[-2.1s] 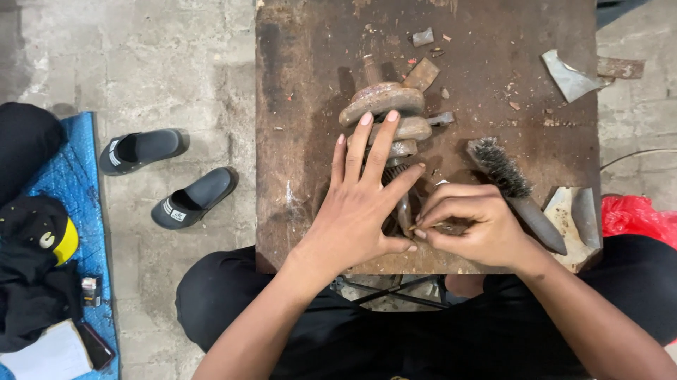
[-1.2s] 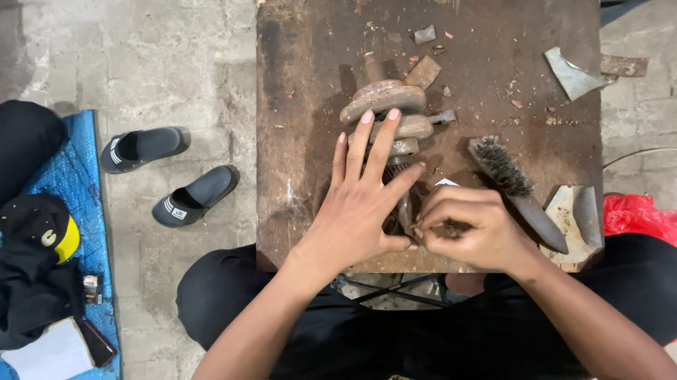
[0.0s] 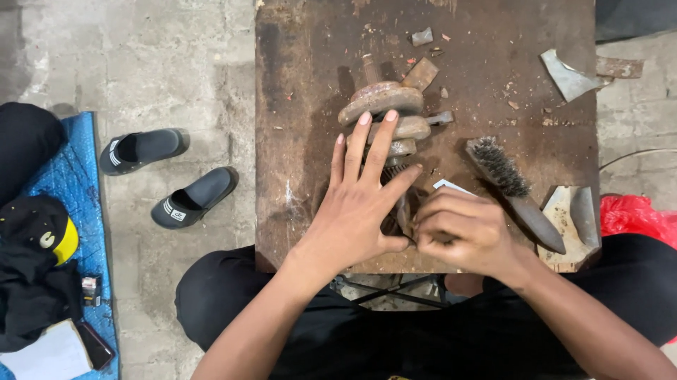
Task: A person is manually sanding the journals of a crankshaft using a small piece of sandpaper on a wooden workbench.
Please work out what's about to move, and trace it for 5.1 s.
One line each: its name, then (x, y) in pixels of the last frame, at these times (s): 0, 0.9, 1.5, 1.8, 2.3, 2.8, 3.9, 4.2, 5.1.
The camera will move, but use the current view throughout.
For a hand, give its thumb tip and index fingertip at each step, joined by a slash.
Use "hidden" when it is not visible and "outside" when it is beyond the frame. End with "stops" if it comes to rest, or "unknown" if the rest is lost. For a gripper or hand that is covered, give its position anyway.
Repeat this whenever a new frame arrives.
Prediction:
small folded brown sandpaper: (415, 234) (412, 237) (412, 232) (423, 219) (423, 218) (424, 220) (408, 229) (412, 212) (408, 228)
right hand: (422, 225)/(421, 235) (409, 230)/(415, 234) (421, 221)/(420, 231) (420, 220)/(423, 220) (421, 226)/(421, 216) (416, 230)/(415, 224) (411, 228)/(406, 221) (416, 214)/(414, 209) (409, 227)/(410, 224)

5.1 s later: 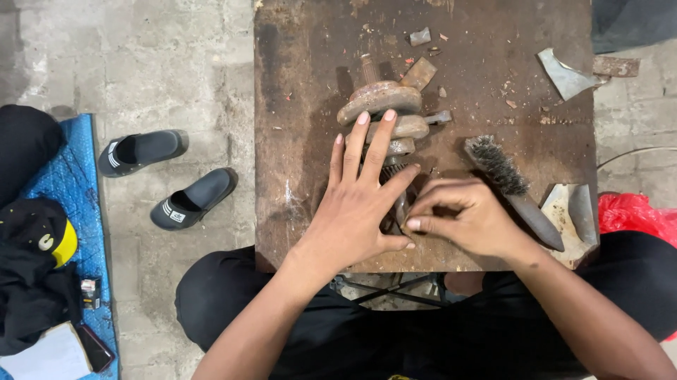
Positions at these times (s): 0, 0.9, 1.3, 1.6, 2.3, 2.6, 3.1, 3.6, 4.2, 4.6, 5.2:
small folded brown sandpaper: (407, 226) (406, 221) (411, 206) (409, 209) (408, 222) (409, 223) (410, 217) (410, 213) (416, 205) (416, 219) (413, 228)
right hand: (409, 225)/(410, 222) (408, 223)/(409, 218) (412, 208)/(414, 202) (411, 213)/(413, 208) (410, 222)/(412, 218) (405, 226)/(411, 218) (409, 218)/(413, 213) (410, 218)/(414, 213) (417, 210)/(424, 204) (426, 214)/(421, 217) (416, 217)/(416, 222)

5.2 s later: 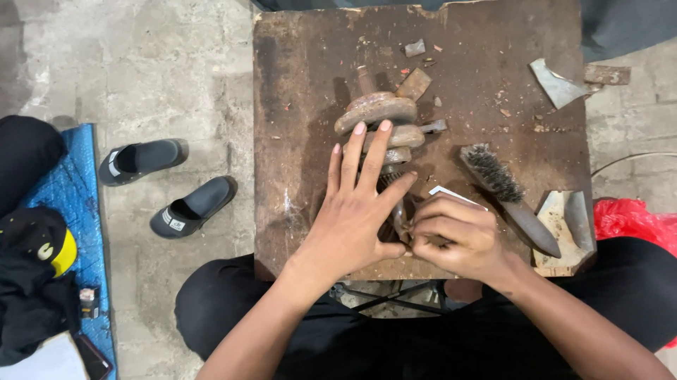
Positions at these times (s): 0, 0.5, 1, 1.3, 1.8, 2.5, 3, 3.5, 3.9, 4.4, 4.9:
right hand: (413, 225)/(413, 230) (416, 222)/(413, 229) (416, 219)/(413, 225) (410, 223)/(411, 231) (407, 232)/(410, 232) (405, 238)/(414, 227) (407, 234)/(411, 232) stops

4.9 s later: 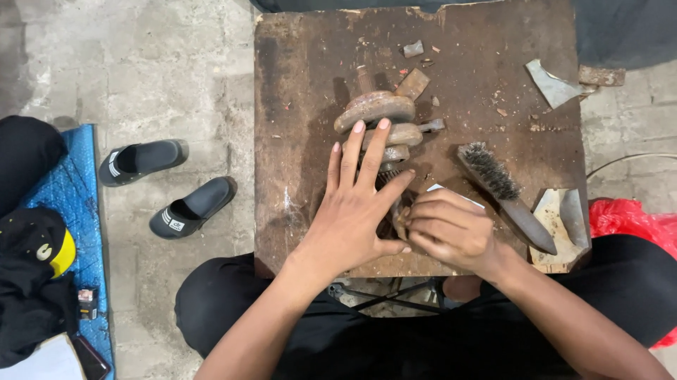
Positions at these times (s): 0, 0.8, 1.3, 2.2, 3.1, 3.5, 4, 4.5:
small folded brown sandpaper: (404, 222) (404, 223) (404, 221) (405, 223) (408, 218) (408, 222) (413, 222) (425, 237)
right hand: (402, 229)/(407, 225) (405, 225)/(406, 228) (405, 221)/(409, 226) (408, 226)/(408, 231) (409, 220)/(414, 226) (412, 222)/(411, 222) (422, 220)/(419, 223) (417, 252)/(422, 238)

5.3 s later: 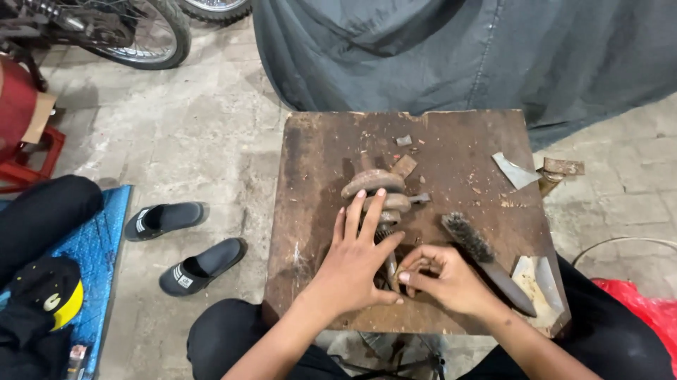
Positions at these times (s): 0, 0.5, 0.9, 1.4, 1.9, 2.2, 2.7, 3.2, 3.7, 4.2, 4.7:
small folded brown sandpaper: (400, 275) (397, 262) (396, 255) (393, 262) (392, 273) (399, 263) (400, 272) (400, 270) stops
right hand: (399, 278)/(399, 274) (397, 260)/(401, 262) (395, 256)/(396, 254) (395, 261)/(394, 260) (392, 273)/(396, 272) (398, 263)/(395, 260) (400, 269)/(399, 270) (400, 267)/(398, 273) (400, 269)/(399, 270) (399, 265)/(400, 266) (401, 263)/(399, 264)

